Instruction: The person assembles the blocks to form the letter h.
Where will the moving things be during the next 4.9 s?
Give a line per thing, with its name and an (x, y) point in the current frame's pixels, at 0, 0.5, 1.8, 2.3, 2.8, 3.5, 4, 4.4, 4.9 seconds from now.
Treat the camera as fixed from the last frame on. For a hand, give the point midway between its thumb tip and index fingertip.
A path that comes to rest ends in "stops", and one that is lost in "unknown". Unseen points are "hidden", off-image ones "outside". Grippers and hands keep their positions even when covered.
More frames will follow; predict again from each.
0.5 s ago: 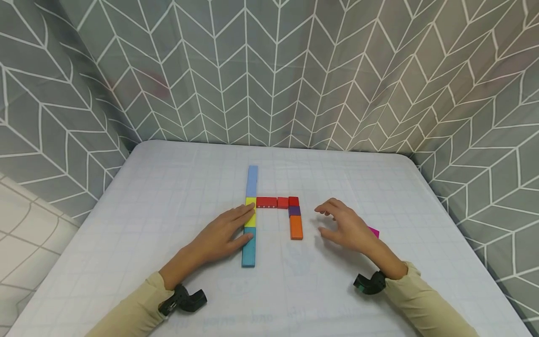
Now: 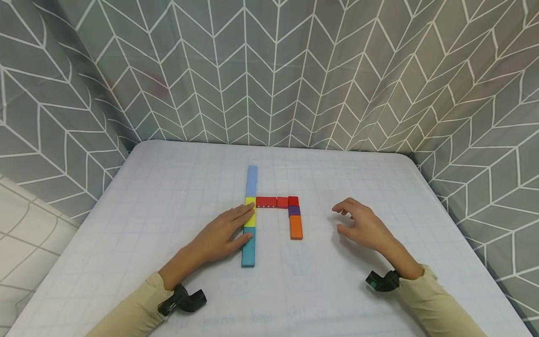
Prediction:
magenta block: (366, 231) (366, 231) (359, 226) (356, 222) (352, 220) (337, 223) (327, 226) (321, 229) (317, 233)
right hand: (336, 220) (348, 223) (356, 228) (355, 225) (349, 223) (334, 226) (325, 228) (319, 233) (313, 236)

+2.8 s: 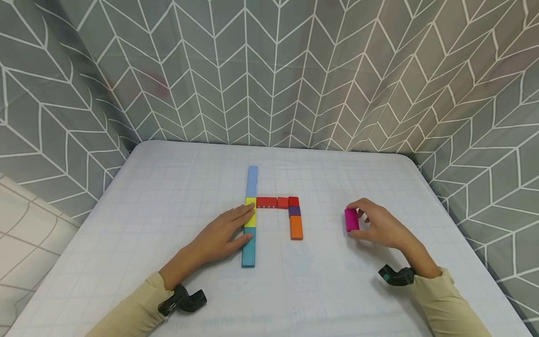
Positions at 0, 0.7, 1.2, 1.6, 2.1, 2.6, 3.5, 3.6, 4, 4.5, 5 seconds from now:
magenta block: (352, 220) (337, 223) (327, 226) (322, 229) (317, 233) (313, 237) (304, 248) (303, 249) stops
right hand: (349, 224) (334, 226) (325, 229) (319, 233) (314, 237) (309, 242) (299, 253) stops

